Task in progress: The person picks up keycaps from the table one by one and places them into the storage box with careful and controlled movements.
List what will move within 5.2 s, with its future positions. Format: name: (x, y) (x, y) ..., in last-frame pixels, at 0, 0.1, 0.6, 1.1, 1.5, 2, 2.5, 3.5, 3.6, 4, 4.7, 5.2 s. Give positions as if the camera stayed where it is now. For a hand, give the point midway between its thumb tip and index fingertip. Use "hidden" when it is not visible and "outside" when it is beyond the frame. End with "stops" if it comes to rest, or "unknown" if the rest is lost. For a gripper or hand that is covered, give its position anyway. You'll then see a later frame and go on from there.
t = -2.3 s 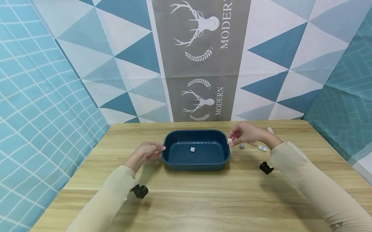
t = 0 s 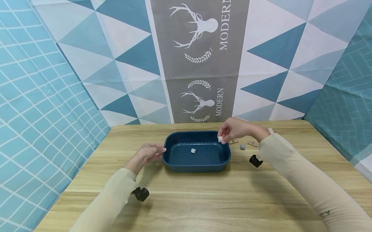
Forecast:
small pale pink patterned keycap: (220, 139) (220, 138) (217, 139) (215, 141) (213, 141) (210, 142) (208, 142) (204, 141) stops
right hand: (219, 141) (218, 141) (216, 142) (213, 144) (211, 143) (208, 145) (207, 145) (202, 143) (202, 144) (203, 144) (202, 144) (201, 142)

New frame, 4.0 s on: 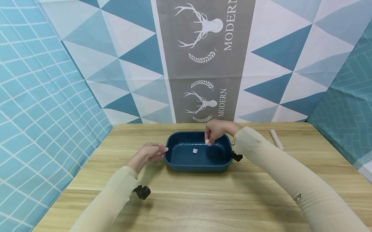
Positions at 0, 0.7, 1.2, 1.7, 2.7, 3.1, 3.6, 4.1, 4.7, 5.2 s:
small pale pink patterned keycap: (207, 141) (206, 141) (205, 139) (203, 139) (206, 158) stops
right hand: (205, 145) (204, 144) (204, 142) (201, 142) (203, 143) (208, 145) (212, 147) (214, 147) (219, 145) (224, 143)

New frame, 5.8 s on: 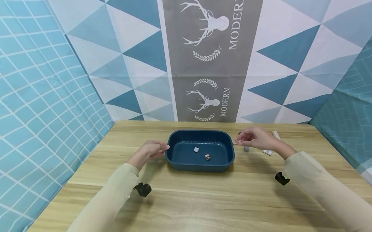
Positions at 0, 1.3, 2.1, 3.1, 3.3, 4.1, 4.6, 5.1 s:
right hand: (237, 144) (252, 146) (258, 148) (264, 150) (264, 151) (267, 155) stops

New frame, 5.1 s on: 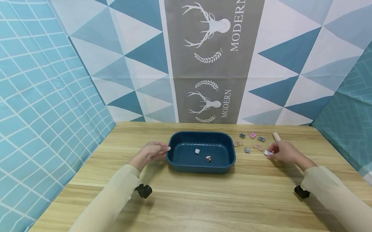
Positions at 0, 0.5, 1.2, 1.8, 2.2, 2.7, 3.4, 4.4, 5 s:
white rectangular keycap: (268, 153) (267, 152) (266, 152) (265, 151) (265, 151) (264, 150) (263, 148) (261, 147) (259, 146)
right hand: (267, 157) (266, 156) (265, 156) (264, 155) (264, 155) (263, 154) (261, 153) (259, 150) (257, 149)

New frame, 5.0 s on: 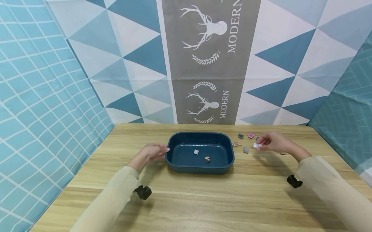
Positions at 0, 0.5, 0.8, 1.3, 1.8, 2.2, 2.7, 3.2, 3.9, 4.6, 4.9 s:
white rectangular keycap: (257, 146) (257, 144) (255, 143) (251, 141) (246, 138) (241, 136) (238, 137) (235, 137) (224, 137) (217, 136) (213, 137)
right hand: (256, 149) (255, 147) (254, 147) (251, 144) (244, 141) (241, 139) (237, 140) (234, 140) (223, 139) (215, 139) (212, 140)

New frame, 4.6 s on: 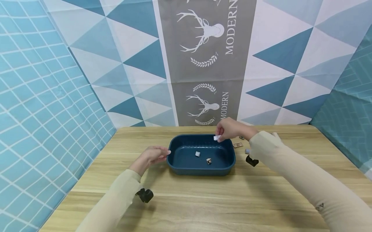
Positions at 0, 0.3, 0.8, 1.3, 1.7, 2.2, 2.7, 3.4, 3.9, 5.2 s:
white rectangular keycap: (217, 137) (213, 138) (209, 141) (209, 142) (212, 150) stops
right hand: (215, 140) (212, 141) (208, 143) (207, 144) (209, 141) (217, 142) (223, 142) (234, 140) (242, 144) (246, 153)

